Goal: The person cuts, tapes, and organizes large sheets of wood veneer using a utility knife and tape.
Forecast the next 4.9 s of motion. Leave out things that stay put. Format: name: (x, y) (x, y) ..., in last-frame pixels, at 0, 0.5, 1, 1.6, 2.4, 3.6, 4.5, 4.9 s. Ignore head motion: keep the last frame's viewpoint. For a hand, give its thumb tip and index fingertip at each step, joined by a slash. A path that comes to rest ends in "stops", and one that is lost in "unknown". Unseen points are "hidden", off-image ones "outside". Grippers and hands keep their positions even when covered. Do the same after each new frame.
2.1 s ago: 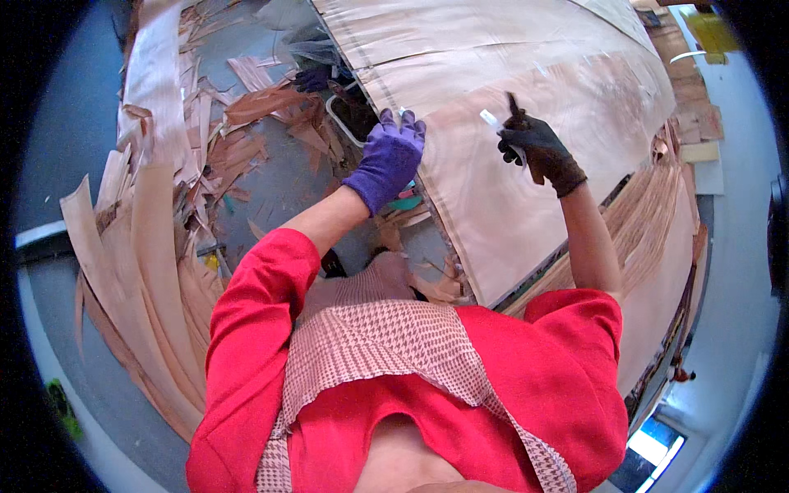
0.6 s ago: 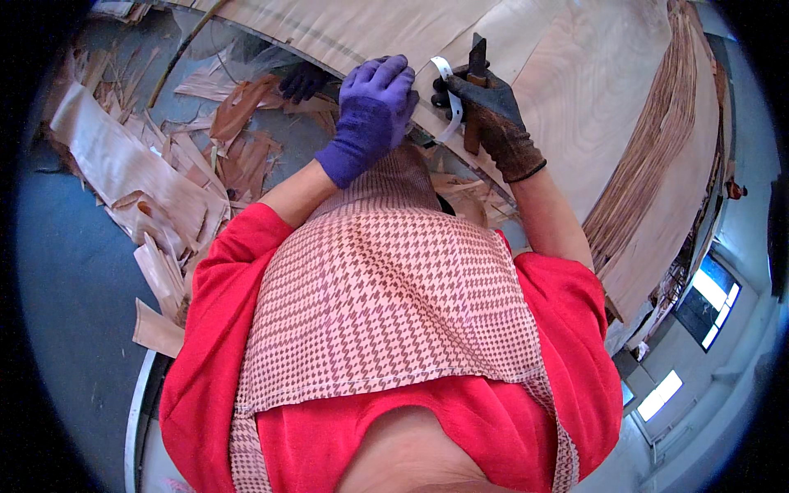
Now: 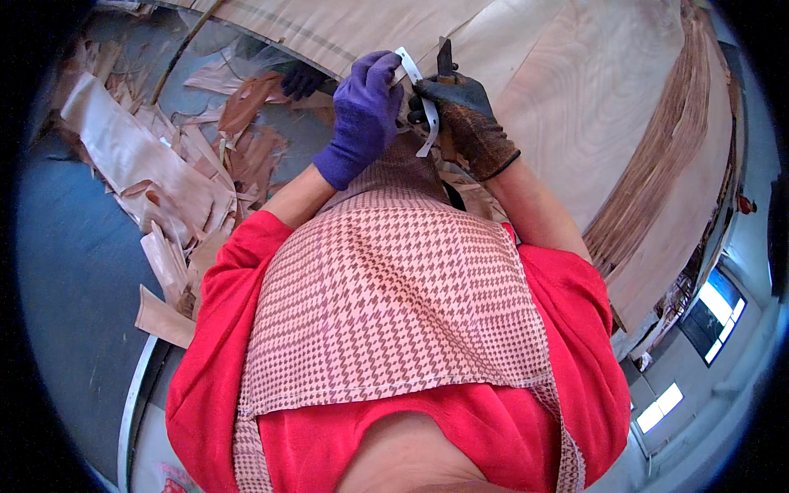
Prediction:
utility knife with brown handle: (445, 76) (456, 100) (545, 48) (519, 39) outside hidden (559, 47) (568, 56)
white tape strip: (425, 101) (433, 115) (521, 59) (497, 40) outside hidden hidden hidden
left hand: (401, 85)/(402, 62) (398, 105)/(413, 73) (423, 78)/(438, 52) (464, 29)/(485, 12) outside outside (522, 102)/(522, 88) (525, 95)/(523, 84)
right hand: (422, 88)/(419, 89) (438, 116)/(440, 119) (519, 51)/(517, 57) (496, 34)/(496, 36) outside outside (545, 69)/(550, 70) (545, 62)/(565, 69)

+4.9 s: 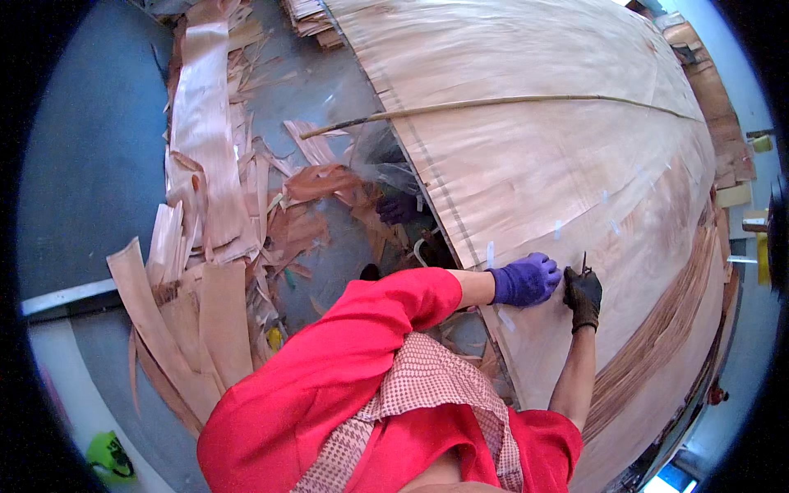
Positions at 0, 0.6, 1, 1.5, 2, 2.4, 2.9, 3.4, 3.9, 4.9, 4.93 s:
utility knife with brown handle: (584, 269) (600, 343) (500, 266) (314, 206) (320, 186) hidden hidden hidden (221, 106) (410, 39) (416, 34)
long thin bamboo stick: (530, 100) (530, 100) (539, 117) (487, 77) stops
tapered reddish veneer scrap: hidden hidden hidden hidden hidden (290, 225) (278, 250) (257, 224) (193, 119) (345, 17) (349, 15)
left hand: (543, 293)/(545, 284) (388, 169)/(386, 153) (382, 160)/(383, 135) (243, 233)/(246, 227) (254, 259)/(257, 256) (275, 263)/(278, 262) (283, 288)/(285, 289) (264, 268)/(264, 265) (203, 144)/(201, 137) (353, 18)/(349, 26) (361, 14)/(355, 23)
right hand: (566, 270)/(578, 278) (594, 324)/(594, 327) (481, 281)/(480, 276) (311, 211)/(317, 204) (320, 189)/(326, 189) (315, 203)/(317, 203) (292, 248)/(290, 248) (275, 223)/(276, 220) (218, 108)/(221, 106) (385, 39)/(408, 45) (394, 34)/(416, 40)

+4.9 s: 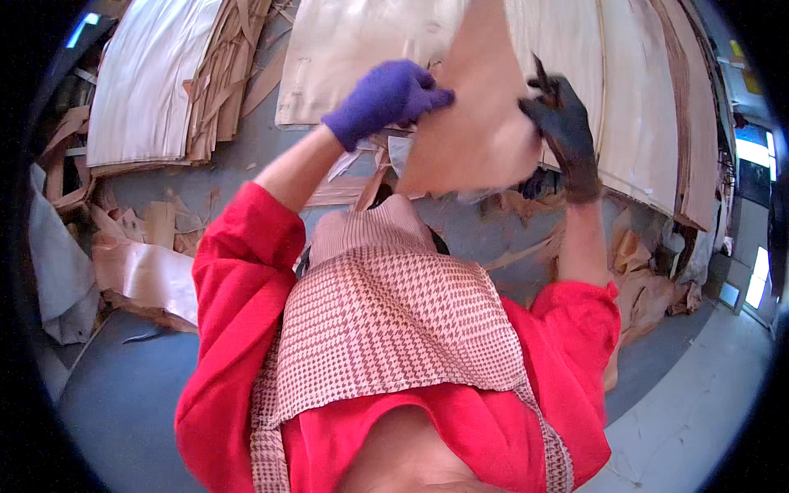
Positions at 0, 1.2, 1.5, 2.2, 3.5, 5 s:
utility knife with brown handle: (545, 86) (449, 69) (437, 58) (440, 106) (466, 107) hidden
tapered reddish veneer scrap: (475, 121) (426, 65) (420, 77) (428, 86) (435, 97) (414, 52)
left hand: (451, 97)/(426, 106) (435, 42)/(459, 21) (435, 42)/(457, 19) (438, 58)/(451, 33) (439, 56)/(456, 34) (438, 79)/(461, 50)
right hand: (523, 99)/(533, 84) (428, 72)/(446, 82) (425, 61)/(442, 71) (444, 123)/(455, 106) (462, 122)/(476, 118) (407, 134)/(424, 120)

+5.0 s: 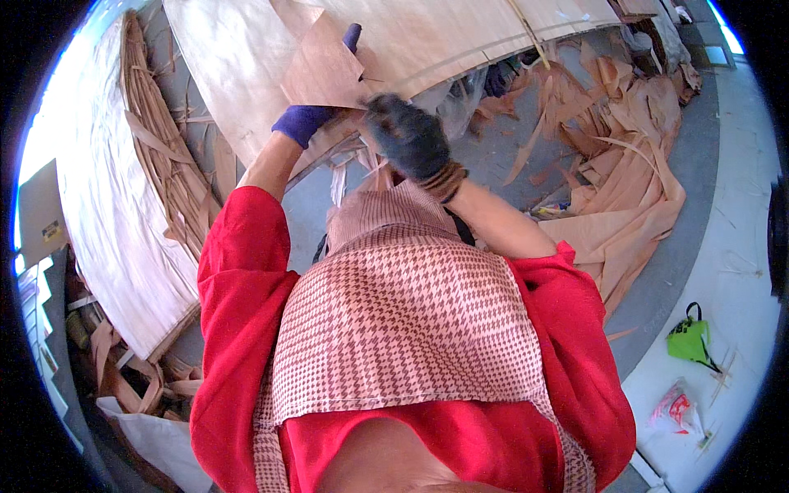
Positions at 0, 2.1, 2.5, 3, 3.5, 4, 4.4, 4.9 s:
left hand: (357, 67)/(354, 32) outside outside outside outside outside outside unknown
right hand: (373, 125)/(376, 105) outside unknown

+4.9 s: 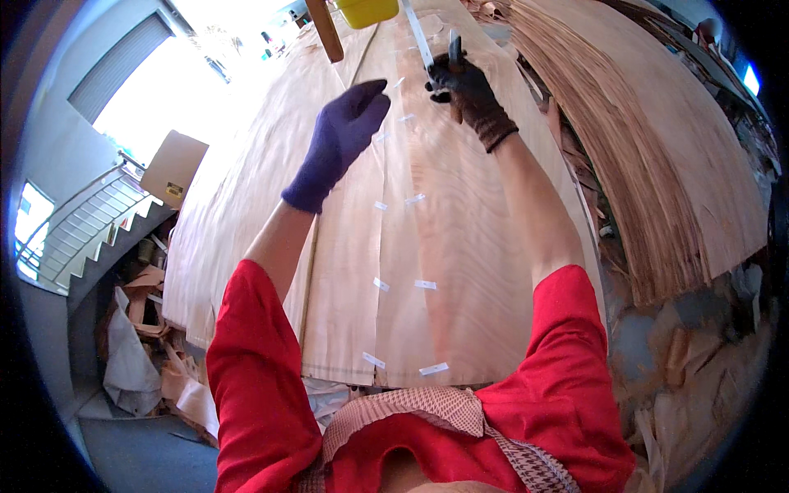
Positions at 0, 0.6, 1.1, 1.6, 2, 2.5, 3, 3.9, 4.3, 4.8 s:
utility knife with brown handle: (455, 68) (519, 181) (440, 273) (228, 298) (209, 294) (224, 293) (229, 299) (217, 314) (225, 317) (244, 337)
white tape strip: (419, 39) (466, 153) (377, 271) (207, 310) (191, 307) (215, 308) (219, 308) (212, 326) (215, 326) (219, 326)
left hand: (384, 99)/(382, 85) (412, 63)/(406, 60) (286, 284)/(285, 267) (215, 316)/(213, 308) (219, 318)/(217, 311) (221, 317)/(216, 304) (225, 316)/(227, 300) (211, 345)/(205, 334) (222, 338)/(216, 326) (217, 355)/(207, 336)
right hand: (435, 65)/(429, 70) (493, 182)/(491, 186) (418, 265)/(414, 250) (220, 302)/(229, 299) (204, 302)/(210, 301) (223, 304)/(228, 303) (228, 309)/(234, 313) (216, 327)/(220, 320) (225, 329)/(232, 322) (240, 336)/(244, 328)

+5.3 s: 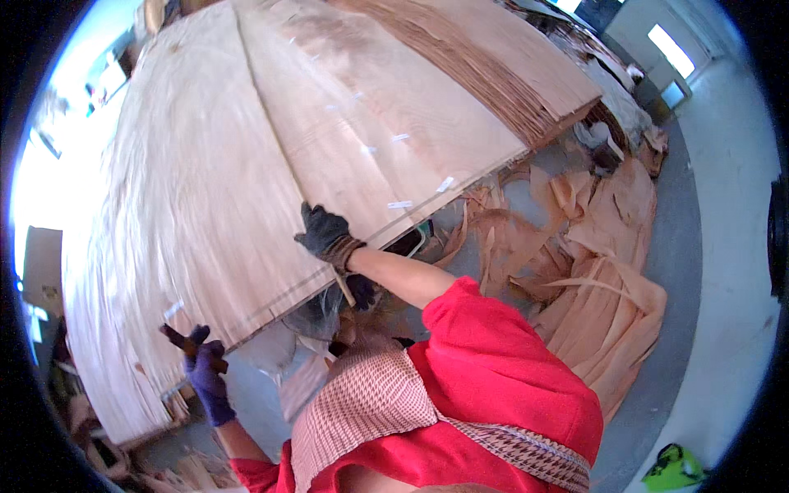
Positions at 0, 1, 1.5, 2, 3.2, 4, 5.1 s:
utility knife with brown handle: (191, 348) (179, 322) (99, 364) hidden (131, 319) hidden (247, 320)
long thin bamboo stick: (271, 129) (241, 163) (182, 317) (166, 449) (171, 390) (216, 340) (489, 197)
large pale veneer sheet: (265, 154) (265, 154) (265, 154) (247, 162) (270, 155) (281, 132) (343, 128)
white tape strip: (197, 319) (197, 319) (197, 319) (197, 319) (197, 319) hidden (365, 240)
left hand: (207, 347)/(203, 331) (175, 316)/(179, 295) (111, 362)/(110, 344) (162, 354)/(167, 367) (143, 325)/(145, 329) (39, 251)/(50, 241) (263, 312)/(263, 314)
right hand: (302, 232)/(308, 210) (378, 330)/(383, 327) (363, 399)/(364, 394) (369, 400)/(370, 394) (389, 393)/(390, 386) (401, 413)/(400, 406) (484, 192)/(482, 202)

